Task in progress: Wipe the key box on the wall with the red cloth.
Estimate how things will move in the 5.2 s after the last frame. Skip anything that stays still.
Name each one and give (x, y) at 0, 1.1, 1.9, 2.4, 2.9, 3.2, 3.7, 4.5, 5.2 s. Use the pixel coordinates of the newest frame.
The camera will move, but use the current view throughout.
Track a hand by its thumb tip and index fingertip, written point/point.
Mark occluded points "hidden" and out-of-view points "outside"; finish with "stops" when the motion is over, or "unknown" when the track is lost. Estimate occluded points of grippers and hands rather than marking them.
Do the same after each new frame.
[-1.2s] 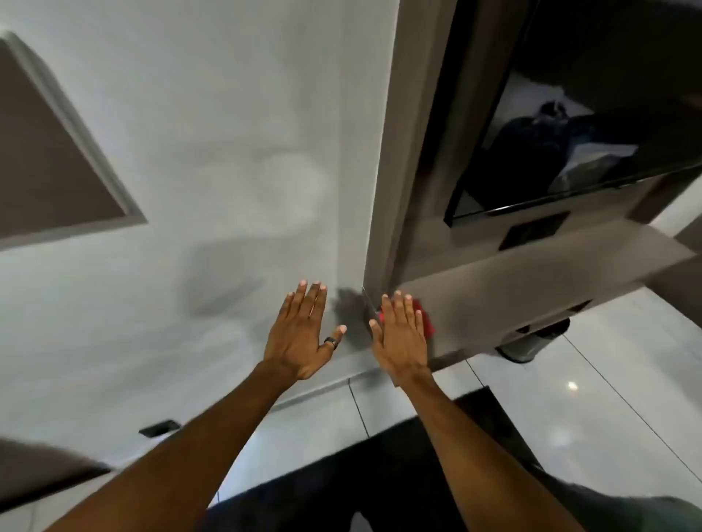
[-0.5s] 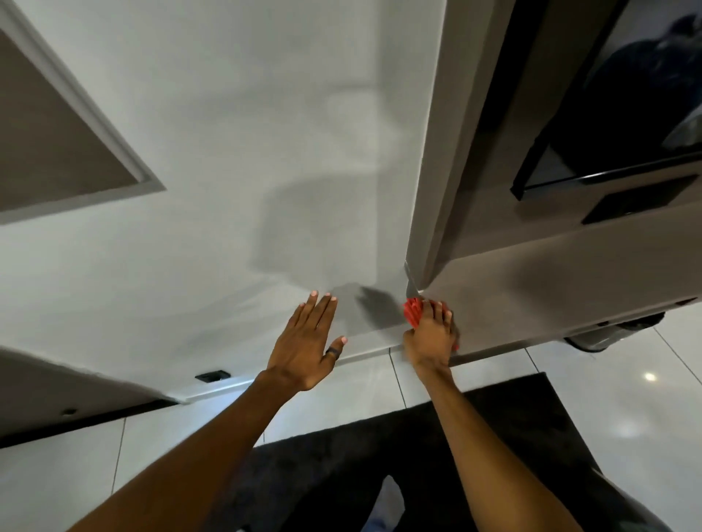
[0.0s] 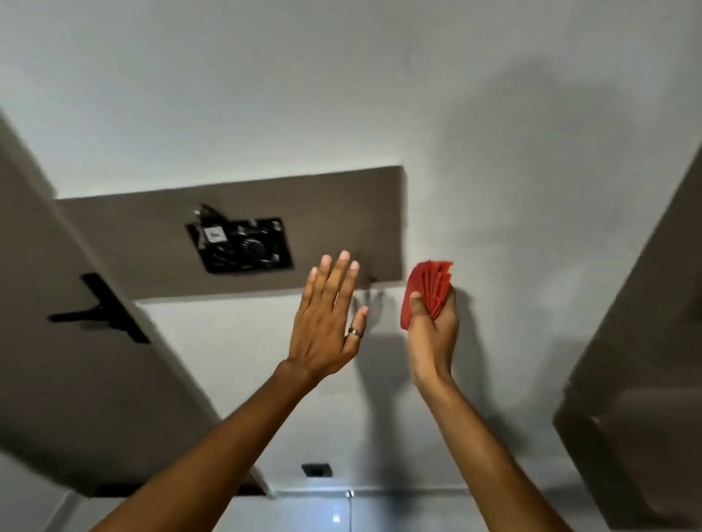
red cloth: (428, 290) (229, 222) (244, 252) (221, 230) (224, 225) (226, 221) (225, 218) (242, 252) (191, 254)
left hand: (363, 307)/(351, 262) (180, 225)/(160, 187) (180, 226)/(155, 191) stops
right hand: (414, 297)/(431, 273) (235, 237)/(242, 207) (251, 266)/(252, 238) (225, 244)/(235, 214) (227, 241)/(235, 212) (231, 235)/(237, 208) (229, 229)/(239, 199) (251, 253)/(266, 234) (200, 261)/(209, 234)

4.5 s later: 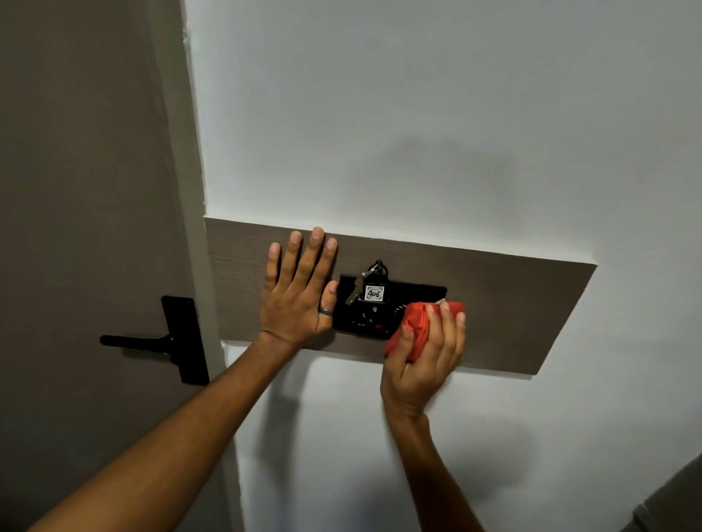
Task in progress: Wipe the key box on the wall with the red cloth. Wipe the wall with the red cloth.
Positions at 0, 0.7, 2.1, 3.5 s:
red cloth: (423, 327) (372, 317) (420, 309) outside
left hand: (331, 276)/(324, 235) (328, 278)/(322, 238) (330, 279)/(324, 239) (581, 526)/(566, 474)
right hand: (414, 324)/(430, 305) (347, 320)/(368, 293) (400, 318)/(407, 288) outside/(633, 519)

